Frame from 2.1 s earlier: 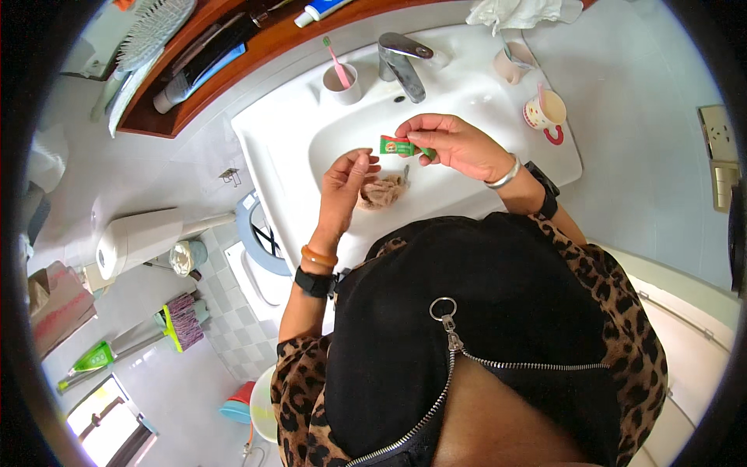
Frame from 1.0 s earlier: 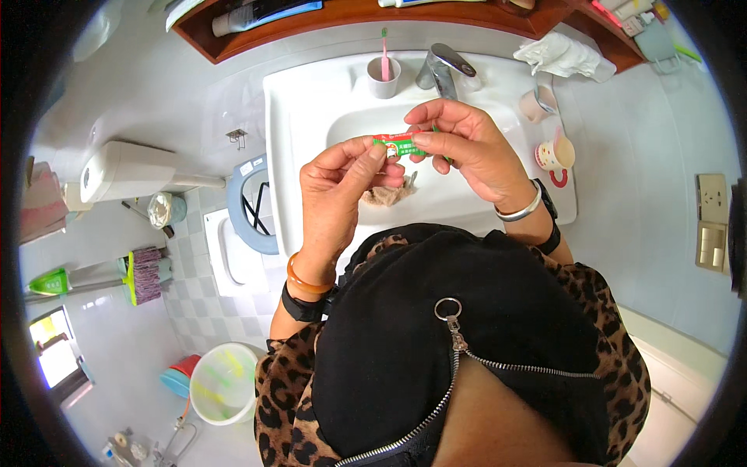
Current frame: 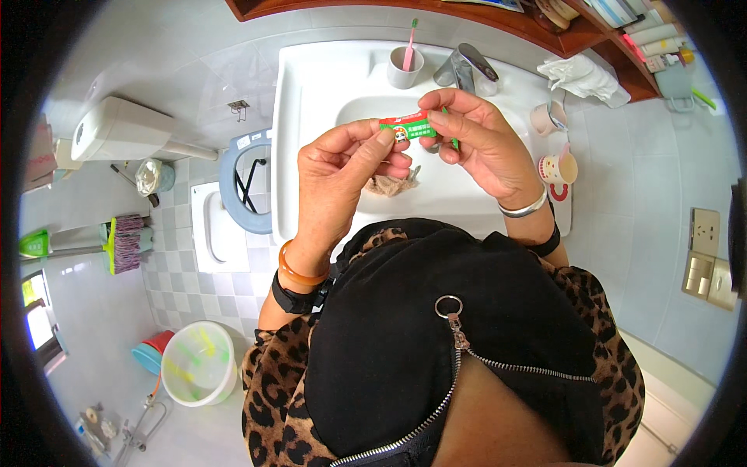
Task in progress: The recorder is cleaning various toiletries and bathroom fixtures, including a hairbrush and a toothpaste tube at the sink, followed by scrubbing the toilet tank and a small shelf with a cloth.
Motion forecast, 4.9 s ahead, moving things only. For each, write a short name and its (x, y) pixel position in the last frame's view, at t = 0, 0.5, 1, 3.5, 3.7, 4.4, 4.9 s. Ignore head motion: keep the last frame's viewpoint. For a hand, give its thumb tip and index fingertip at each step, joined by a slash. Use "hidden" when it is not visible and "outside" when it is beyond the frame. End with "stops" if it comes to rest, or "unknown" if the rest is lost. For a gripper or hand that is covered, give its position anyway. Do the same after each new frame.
green and red sachet: (407, 127) (403, 126) (404, 124) (401, 120) (399, 116) (378, 110) (356, 12)
small green sachet: (453, 139) (449, 138) (450, 136) (449, 127) (447, 106) (398, 106) (376, 17)
right hand: (439, 116)/(421, 106) (432, 114)/(415, 104) (434, 113)/(417, 104) (441, 106)/(419, 98) (454, 87)/(428, 75) (410, 105)/(396, 83) (461, 106)/(445, 97)

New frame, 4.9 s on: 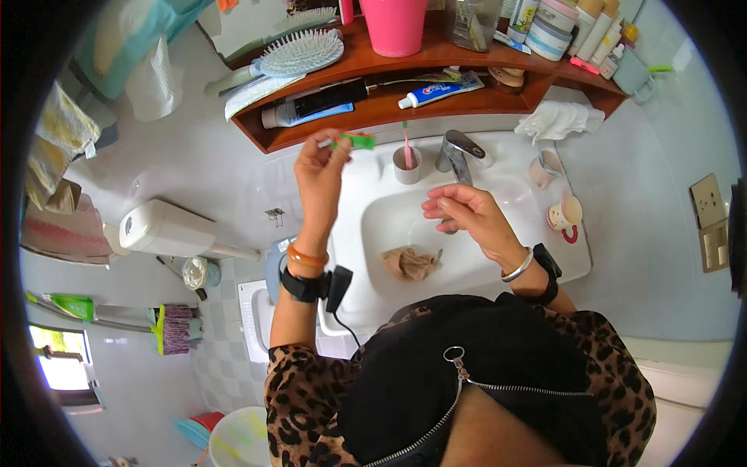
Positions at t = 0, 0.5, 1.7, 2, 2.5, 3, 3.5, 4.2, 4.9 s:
green and red sachet: (348, 141) (386, 77) hidden hidden hidden hidden hidden hidden hidden
beige cleaning cloth: (410, 263) (410, 263) (397, 266) (467, 202) (398, 262) (522, 265) (560, 254) (542, 211) (475, 281)
cream mug with red handle and pink toothbrush: (565, 214) (565, 214) (565, 214) (565, 214) (565, 214) (565, 214) (565, 214) (544, 214) (395, 237)
left hand: (348, 143)/(343, 136) (380, 82)/(374, 83) (397, 295)/(398, 285) (373, 308)/(373, 301) (378, 321)/(378, 314) (423, 279)/(424, 273) (557, 225)/(556, 231) (536, 237)/(534, 252) (397, 256)/(398, 271)
right hand: (445, 200)/(432, 196) (471, 217)/(459, 213) (405, 276)/(400, 263) (472, 220)/(479, 206) (411, 270)/(404, 265) (525, 273)/(529, 268) (552, 273)/(559, 263) (543, 218)/(543, 213) (481, 299)/(480, 289)

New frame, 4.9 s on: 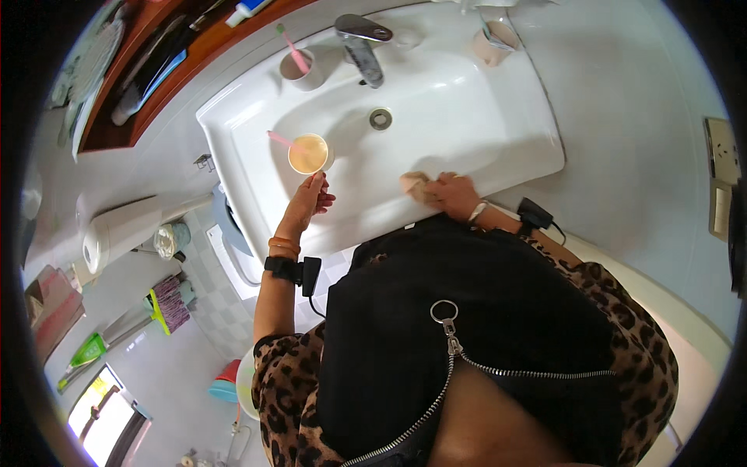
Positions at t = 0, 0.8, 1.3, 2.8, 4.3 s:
beige cleaning cloth: (418, 186) (443, 159) (498, 131) (500, 93) (401, 67)
cream mug with red handle and pink toothbrush: (308, 154) (235, 122) stops
beige cup with toothpaste and green toothbrush: (494, 43) (494, 43) (494, 43) (491, 53) (382, 142)
left hand: (321, 171)/(328, 186) (246, 135)/(258, 149) (255, 144)/(257, 149) (478, 72)/(482, 80) (371, 184)/(381, 189)
right hand: (433, 201)/(430, 189) (450, 177)/(453, 167) (497, 149)/(496, 153) (507, 112)/(509, 103) (408, 60)/(405, 35)

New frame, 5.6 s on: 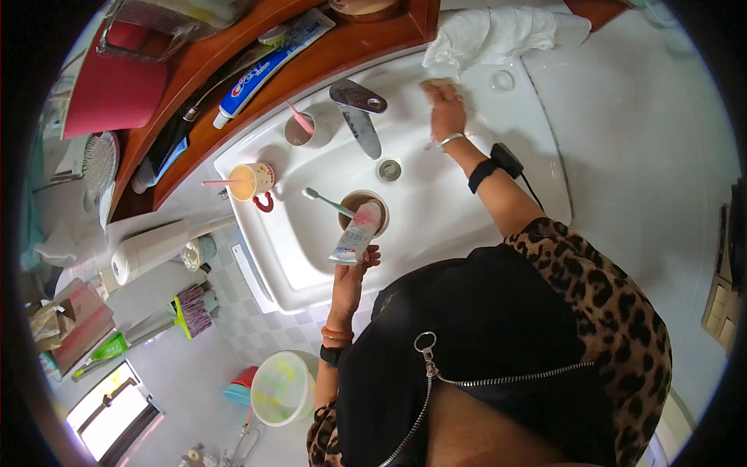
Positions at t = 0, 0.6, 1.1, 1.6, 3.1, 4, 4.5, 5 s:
beige cleaning cloth: (438, 91) (405, 117) (399, 94) (483, 132) (496, 214) (498, 208) (465, 202) (474, 209)
cream mug with red handle and pink toothbrush: (250, 181) (250, 181) (250, 181) (250, 181) (250, 181) (250, 181) (250, 179) (293, 202)
beige cup with toothpaste and green toothbrush: (363, 215) (336, 224) (335, 236) (379, 213) (508, 116) (519, 111) stops
left hand: (362, 251)/(369, 252) (342, 261)/(352, 253) (340, 264)/(351, 259) (368, 239)/(378, 246) (488, 129)/(489, 140) (444, 166)/(445, 162) (252, 194)/(255, 201) (291, 221)/(304, 219)
right hand: (436, 100)/(429, 86) (415, 112)/(406, 99) (418, 88)/(400, 84) (501, 149)/(494, 134) (519, 235)/(510, 223) (517, 226)/(510, 211) (488, 216)/(478, 204) (493, 227)/(486, 212)

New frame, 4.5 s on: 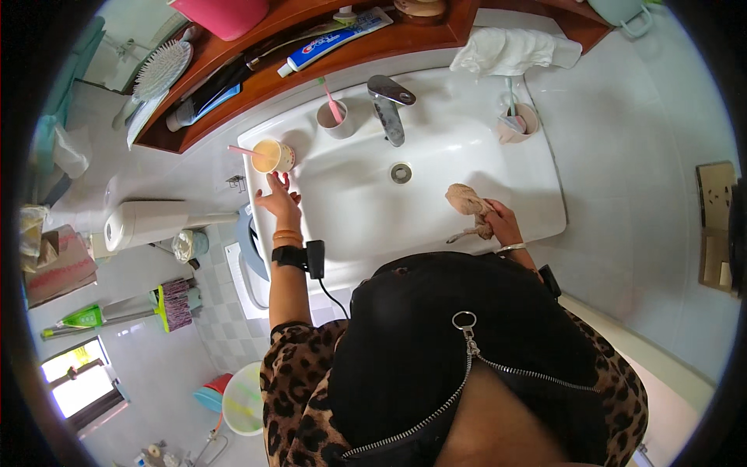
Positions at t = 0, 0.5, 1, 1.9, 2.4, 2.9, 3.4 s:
beige cleaning cloth: (467, 201) (475, 208) (494, 222) (519, 231) (512, 222) (509, 214) (470, 222)
cream mug with red handle and pink toothbrush: (272, 156) (312, 180) (496, 199) (535, 156) stops
left hand: (269, 173)/(268, 184) (304, 202)/(314, 206) (464, 201)/(461, 208) (513, 157)/(506, 169) (512, 160)/(503, 170) (507, 158)/(494, 160) (485, 178)/(471, 168)
right hand: (488, 214)/(478, 204) (492, 225)/(485, 213) (506, 234)/(502, 222) (534, 251)/(530, 238) (529, 242)/(524, 229) (517, 234)/(517, 218) (474, 241)/(474, 224)

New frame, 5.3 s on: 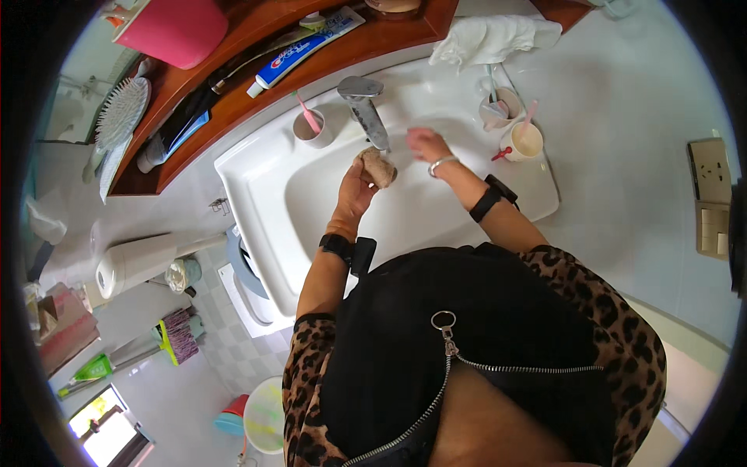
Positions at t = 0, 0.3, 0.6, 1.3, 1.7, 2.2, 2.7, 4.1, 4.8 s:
beige cleaning cloth: (377, 167) (377, 172) (375, 162) (372, 156) (375, 171) (375, 168) (385, 171) (390, 172) (397, 176)
left hand: (358, 159)/(372, 153) (358, 161)/(369, 157) (352, 165)/(352, 169) (371, 154)/(385, 148) (360, 161)/(370, 158) (373, 157)/(386, 156) (386, 161)/(394, 160) (377, 159)/(387, 158) (386, 163)/(399, 162)
right hand: (407, 139)/(409, 129) (391, 161)/(391, 160) (387, 148)/(386, 149) (374, 157)/(377, 153) (385, 156)/(387, 166) (368, 180)/(374, 178) (382, 175)/(386, 168) (390, 151)/(398, 158) (390, 159)/(396, 165)

